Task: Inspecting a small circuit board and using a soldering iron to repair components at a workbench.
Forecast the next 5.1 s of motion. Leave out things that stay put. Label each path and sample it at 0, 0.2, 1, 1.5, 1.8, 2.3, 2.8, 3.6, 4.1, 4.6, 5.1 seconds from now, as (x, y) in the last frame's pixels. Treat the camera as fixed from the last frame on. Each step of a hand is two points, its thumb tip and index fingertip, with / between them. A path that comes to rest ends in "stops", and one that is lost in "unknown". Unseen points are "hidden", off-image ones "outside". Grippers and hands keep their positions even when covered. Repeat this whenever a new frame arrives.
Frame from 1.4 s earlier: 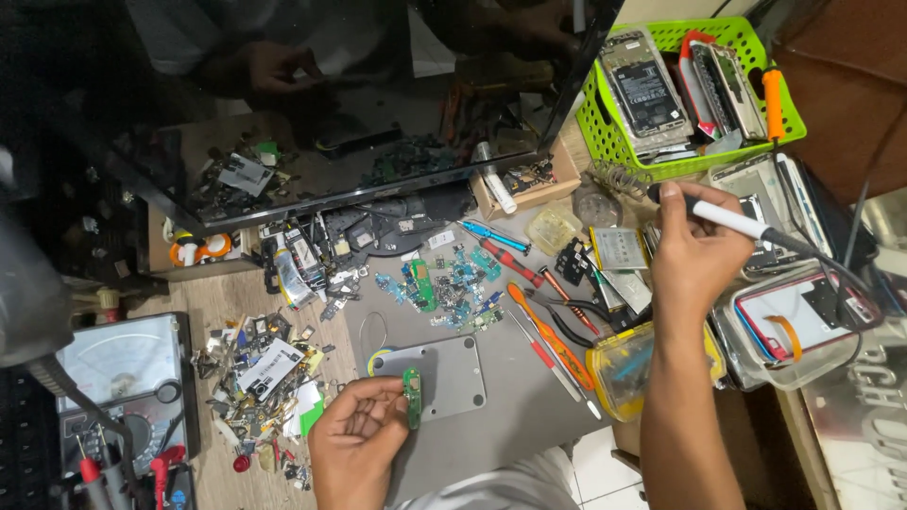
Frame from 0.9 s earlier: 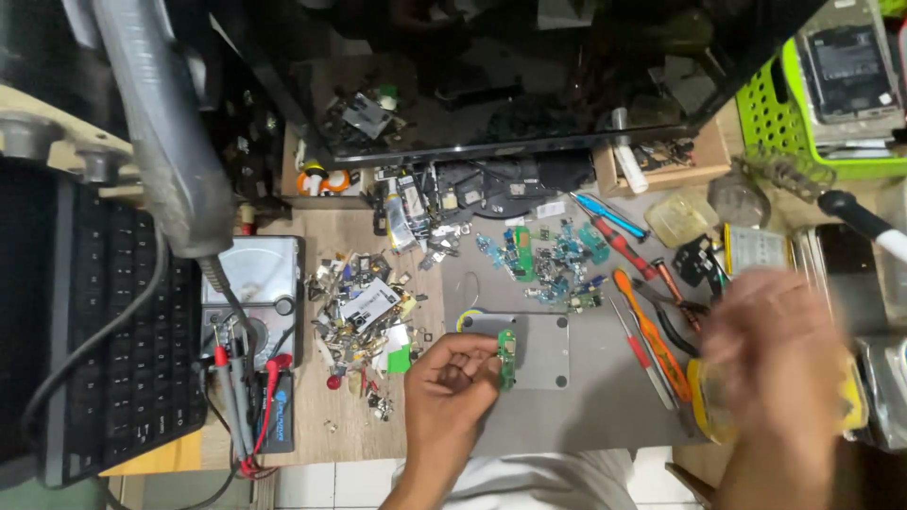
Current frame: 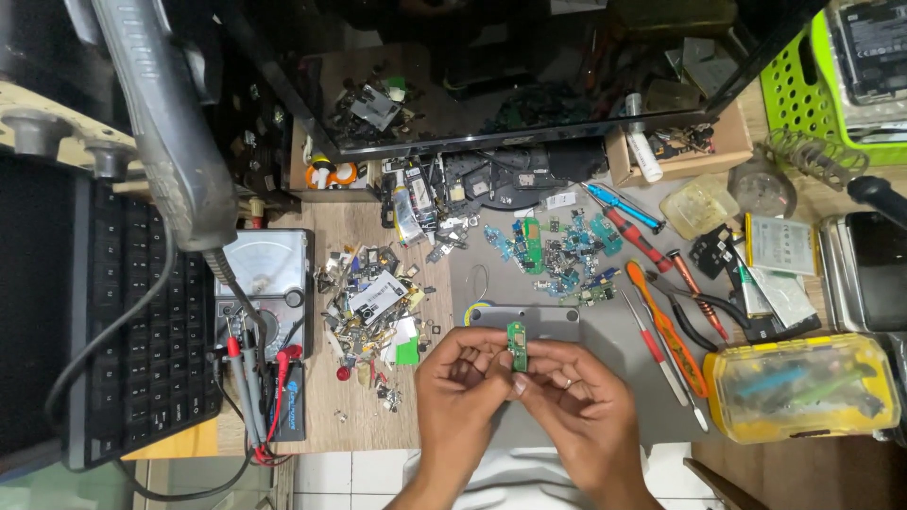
small green circuit board: (517, 347) (518, 348) (515, 350) (511, 348) (541, 335) (545, 340) (534, 338) stops
left hand: (511, 355)/(508, 344) (510, 353)/(510, 343) (504, 357)/(504, 344) (484, 363)/(492, 341) (472, 383)/(474, 370) (506, 374)/(506, 365) (497, 356)/(505, 360) (502, 362)/(503, 359) (479, 361)/(464, 340) (517, 366)/(498, 313) (528, 379)/(511, 302)
right hand: (517, 385)/(523, 350) (518, 384)/(522, 350) (517, 385)/(520, 350) (529, 375)/(520, 341) (560, 363)/(556, 337) (567, 356)/(566, 337) (554, 360)/(561, 327) (552, 363)/(556, 340) (540, 372)/(552, 332) (549, 369)/(556, 336) (554, 361)/(557, 339)

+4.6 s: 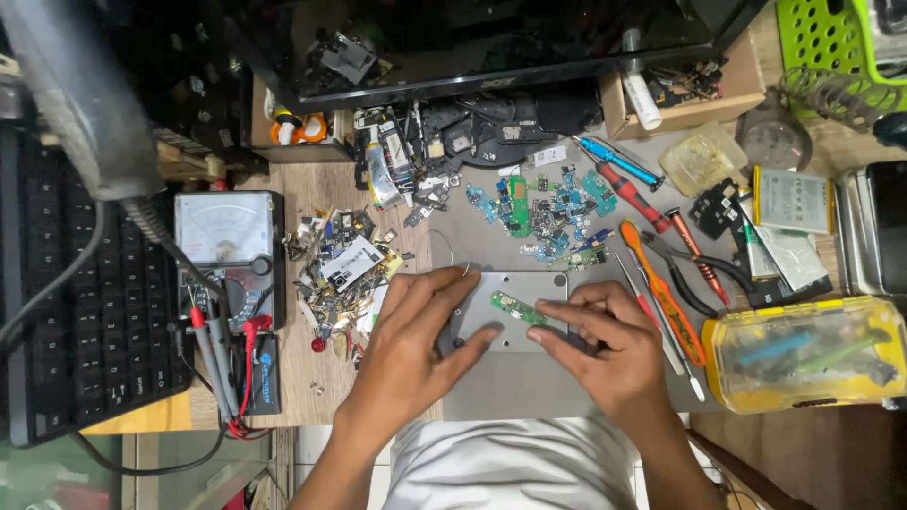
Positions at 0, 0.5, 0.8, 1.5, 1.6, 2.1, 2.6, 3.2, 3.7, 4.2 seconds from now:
small green circuit board: (517, 309) (519, 308) (529, 318) (542, 363) (568, 341) (560, 292) (561, 287) (528, 296) stops
left hand: (495, 333)/(476, 276) (509, 347)/(490, 265) (510, 351)/(495, 270) (510, 352)/(492, 279) (509, 346)/(493, 285) (512, 353)/(495, 274) (484, 326)/(497, 289) (485, 319)/(489, 301) (483, 325)/(489, 310) (498, 326)/(495, 328)
right hand: (534, 338)/(542, 301) (539, 328)/(543, 305) (548, 337)/(553, 323) (560, 376)/(567, 365) (581, 360)/(592, 349) (577, 319)/(583, 302) (573, 317)/(580, 296) (549, 324)/(546, 298) (526, 317)/(533, 297) (557, 313)/(565, 282)

